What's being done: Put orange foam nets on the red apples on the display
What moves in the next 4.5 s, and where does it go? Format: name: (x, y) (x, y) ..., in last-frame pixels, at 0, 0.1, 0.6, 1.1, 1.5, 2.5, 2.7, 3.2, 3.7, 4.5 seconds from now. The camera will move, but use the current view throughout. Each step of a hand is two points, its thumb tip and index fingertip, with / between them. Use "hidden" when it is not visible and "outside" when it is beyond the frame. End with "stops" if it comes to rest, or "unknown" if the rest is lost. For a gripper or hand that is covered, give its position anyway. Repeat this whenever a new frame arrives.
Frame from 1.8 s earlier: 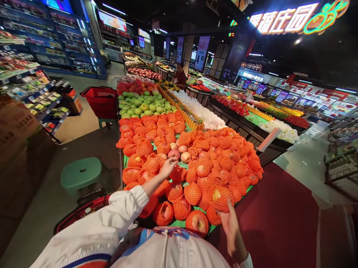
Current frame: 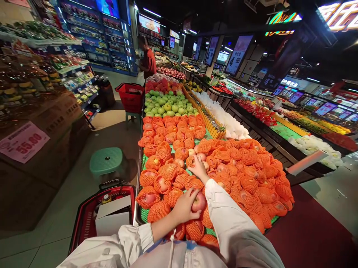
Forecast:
orange foam net: hidden hidden (212, 158) (215, 160) (244, 160) (206, 240) (207, 244) (200, 241) (196, 224) (198, 205)
left hand: (198, 214)/(200, 192) (198, 213)/(200, 192) (199, 214)/(201, 192) (199, 215)/(201, 191) (200, 212)/(200, 191) (203, 214)/(202, 215) (205, 220)/(205, 220) (197, 220)/(197, 219) (197, 203)/(196, 196) (194, 193)/(190, 191)
right hand: (189, 168)/(190, 156) (189, 172)/(187, 161) (203, 158)/(208, 153) (215, 151)/(217, 151) (230, 155)/(235, 156) (229, 219)/(220, 214) (212, 226)/(207, 211) (209, 238)/(208, 222) (202, 221)/(198, 210) (204, 196)/(202, 192)

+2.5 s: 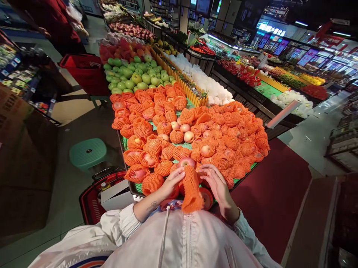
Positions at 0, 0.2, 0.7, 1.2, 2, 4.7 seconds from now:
large red apple: (187, 165) (187, 166) (187, 166) (187, 166) (188, 167) (192, 174)
orange foam net: (191, 190) (193, 192) (186, 191) (184, 181) (187, 168) (193, 175)
left hand: (187, 172)/(189, 174) (189, 176)/(191, 177) (181, 178)/(184, 178) (181, 165)/(181, 161) (182, 160)/(178, 160) (182, 160)/(199, 167)
right hand: (210, 171)/(203, 170) (196, 179)/(193, 171) (194, 188)/(194, 178) (189, 178)/(185, 172) (192, 160)/(191, 158) (201, 168)/(198, 163)

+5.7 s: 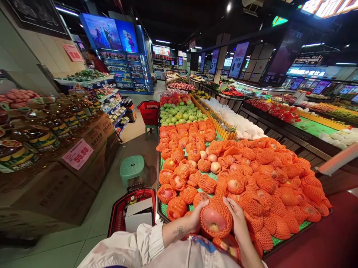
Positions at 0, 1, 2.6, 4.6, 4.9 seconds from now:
large red apple: (215, 218) (215, 207) (222, 212) stops
orange foam net: (216, 220) (215, 207) (222, 213) stops
left hand: (207, 200)/(219, 204) (209, 192)/(220, 194) (232, 208)/(236, 188) (221, 167)/(215, 165) (217, 166)/(215, 161)
right hand: (223, 200)/(222, 203) (208, 218)/(218, 198) (274, 226)/(283, 221) (251, 229)/(266, 225) (246, 223)/(256, 217)

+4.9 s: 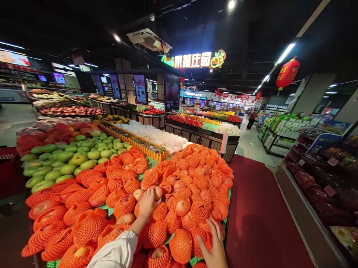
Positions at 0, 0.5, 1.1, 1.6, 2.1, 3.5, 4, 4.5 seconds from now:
yellowish-red apple: (157, 193) (160, 193) (174, 223) (174, 225) (170, 256) (165, 247) stops
orange foam net: hidden hidden hidden hidden (169, 174) (154, 173) (190, 261) outside
left hand: (160, 196)/(156, 192) (162, 194)/(157, 190) (168, 232)/(173, 216) (170, 237)/(176, 219) (174, 236)/(166, 242) (153, 176)/(150, 176) (181, 250)/(180, 234) (176, 258)/(182, 258)
right hand: (202, 235)/(206, 220) (206, 235)/(207, 222) (193, 249)/(191, 234) (197, 246)/(194, 233) (196, 244)/(193, 231) (200, 230)/(199, 224) unknown

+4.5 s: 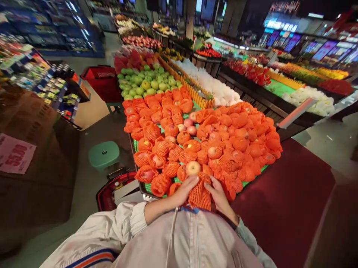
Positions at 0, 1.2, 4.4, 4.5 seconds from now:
yellowish-red apple: (193, 169) (191, 171) (197, 185) (198, 182)
orange foam net: (200, 193) (191, 171) (195, 186) (197, 183)
left hand: (201, 180)/(205, 183) (183, 167)/(179, 171) (199, 201)/(198, 172) (198, 194)/(198, 171)
right hand: (203, 183)/(202, 179) (198, 166)/(201, 167) unknown

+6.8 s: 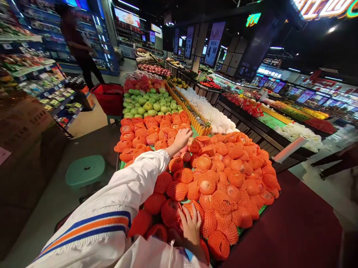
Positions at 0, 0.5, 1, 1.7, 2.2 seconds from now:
small red apple: (186, 156) (186, 153) (190, 156) (184, 221) (186, 226)
left hand: (189, 137)/(191, 137) (192, 159)/(192, 154) (188, 163)/(192, 154) (178, 229)/(176, 228) (155, 208)/(163, 195)
right hand: (176, 225)/(178, 209) (185, 218)/(178, 207) unknown

